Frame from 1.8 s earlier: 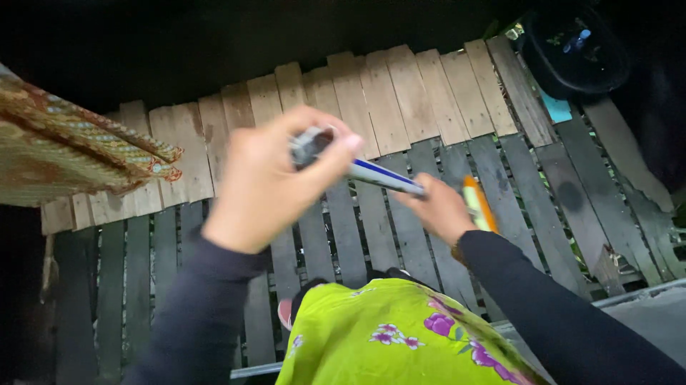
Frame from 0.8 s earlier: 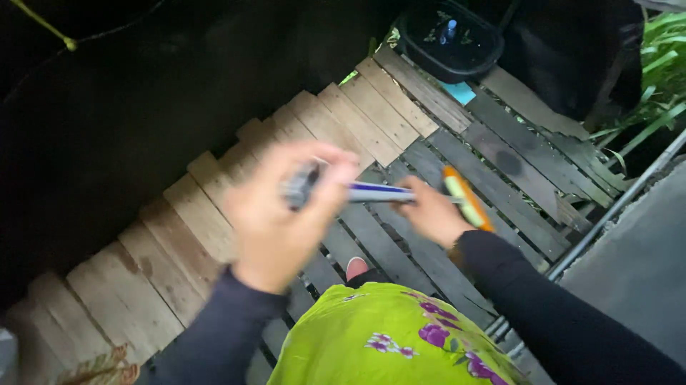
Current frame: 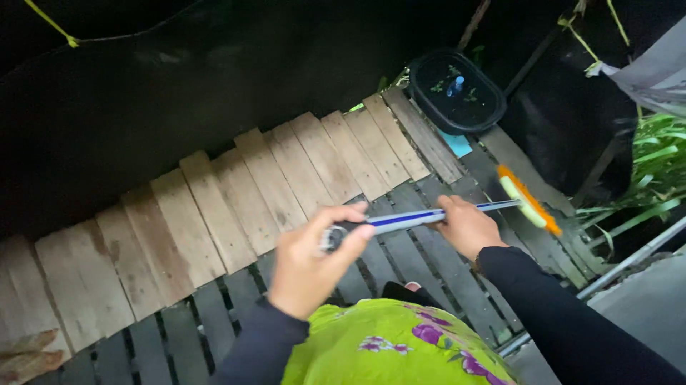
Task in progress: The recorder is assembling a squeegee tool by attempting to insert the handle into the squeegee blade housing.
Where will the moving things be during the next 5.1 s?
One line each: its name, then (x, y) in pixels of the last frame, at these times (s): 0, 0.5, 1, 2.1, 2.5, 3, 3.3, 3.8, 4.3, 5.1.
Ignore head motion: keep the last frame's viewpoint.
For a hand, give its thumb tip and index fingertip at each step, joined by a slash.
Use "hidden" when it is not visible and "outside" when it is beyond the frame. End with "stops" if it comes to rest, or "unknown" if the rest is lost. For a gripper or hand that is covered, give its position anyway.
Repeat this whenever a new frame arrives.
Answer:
long-handled broom with orange bristles: (427, 217) (450, 220) (450, 235) (481, 239) (471, 258) (500, 234) (473, 240) (442, 242) (478, 231) (479, 231)
left hand: (363, 229)/(356, 214) (435, 221)/(426, 211) (433, 226)/(423, 221) (527, 328)/(524, 320) (485, 277)/(477, 264) (520, 300)/(521, 301) (505, 308)/(492, 300) (410, 242)/(396, 226) (498, 283)/(484, 281) (485, 276)/(463, 273)
right hand: (430, 224)/(443, 214) (435, 227)/(443, 218) (436, 234)/(446, 234) (446, 227)/(451, 223) (443, 267)/(460, 270) (466, 225)/(469, 221) (437, 240)/(439, 233) (436, 257)/(443, 253) (451, 232)/(461, 226) (463, 229)/(468, 225)

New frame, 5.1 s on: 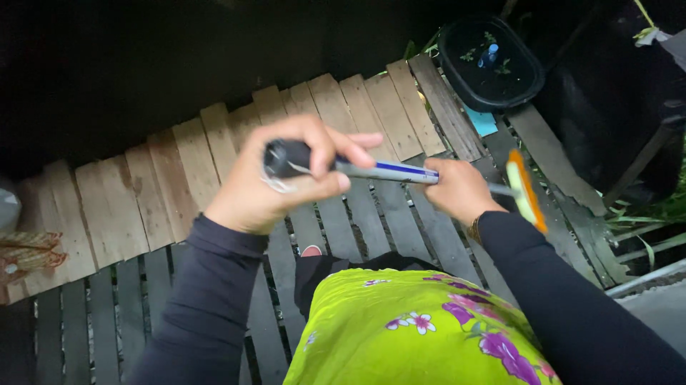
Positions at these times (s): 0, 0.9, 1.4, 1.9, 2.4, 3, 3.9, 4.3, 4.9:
long-handled broom with orange bristles: (409, 173) (367, 164) (373, 146) (383, 163) (384, 164) (272, 213) (135, 199) outside (57, 182)
left hand: (345, 187)/(315, 176) (338, 197)/(314, 193) (297, 128)/(266, 121) (339, 154)/(315, 148) (316, 176)/(294, 170) (191, 292)/(144, 306) outside outside outside
right hand: (422, 186)/(429, 182) (373, 171)/(378, 159) (381, 163)/(396, 161) (385, 181)/(396, 180) (394, 174)/(405, 169) (299, 210)/(301, 201) (211, 193)/(203, 185) (99, 244)/(107, 231) (156, 200)/(175, 198)

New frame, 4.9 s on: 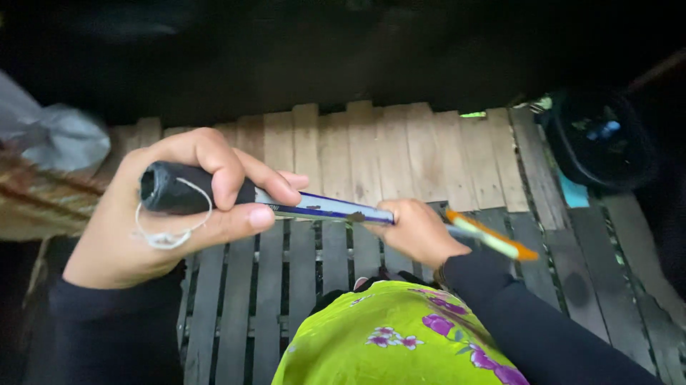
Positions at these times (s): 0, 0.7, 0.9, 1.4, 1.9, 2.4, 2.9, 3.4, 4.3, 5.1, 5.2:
long-handled broom with orange bristles: (358, 214) (577, 264) (671, 245) outside outside outside outside outside (636, 370) (574, 331) (558, 340)
left hand: (263, 216)/(223, 202) (608, 233)/(583, 214) outside outside outside outside outside outside outside outside outside
right hand: (367, 228)/(380, 229) (531, 287)/(526, 282) (607, 260)/(607, 253) (665, 311)/(676, 307) outside outside (657, 307)/(673, 314) (612, 299)/(627, 297) (554, 336)/(569, 326) (525, 309)/(539, 303) (505, 314)/(516, 307)

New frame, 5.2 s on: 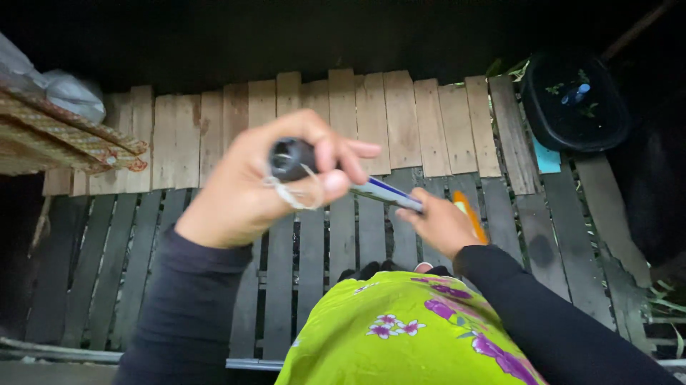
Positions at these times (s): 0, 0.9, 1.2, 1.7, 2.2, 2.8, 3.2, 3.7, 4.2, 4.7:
long-handled broom with orange bristles: (394, 197) (445, 207) (383, 204) (306, 222) (295, 230) (170, 285) (203, 269) (137, 297) (108, 243) (46, 242)
left hand: (342, 185)/(325, 174) (407, 216)/(391, 203) (329, 229)/(305, 218) (192, 265)/(179, 239) (188, 277)/(183, 258) outside (28, 348)/(23, 336) outside outside outside
right hand: (399, 215)/(413, 212) (452, 218)/(464, 211) (392, 211)/(404, 203) (328, 228)/(345, 223) (323, 233)/(335, 227) (230, 276)/(249, 261) (256, 257)/(270, 246) (214, 283)/(227, 271) (198, 223)/(201, 221) (169, 241)/(185, 231)

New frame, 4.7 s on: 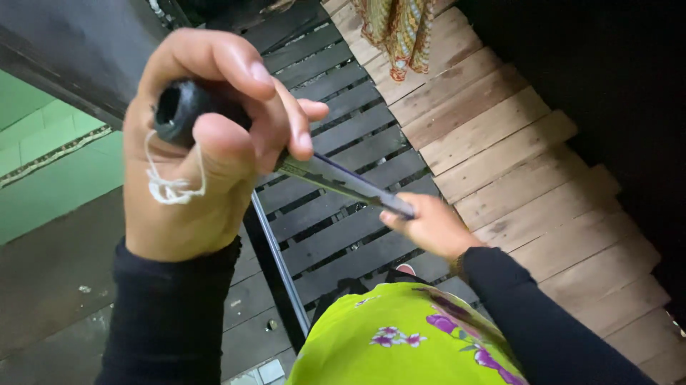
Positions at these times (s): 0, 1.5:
long-handled broom with orange bristles: (364, 190) (348, 130)
left hand: (219, 151)/(256, 101) (232, 85)/(254, 74)
right hand: (383, 219)/(398, 224) (383, 169)/(392, 162)

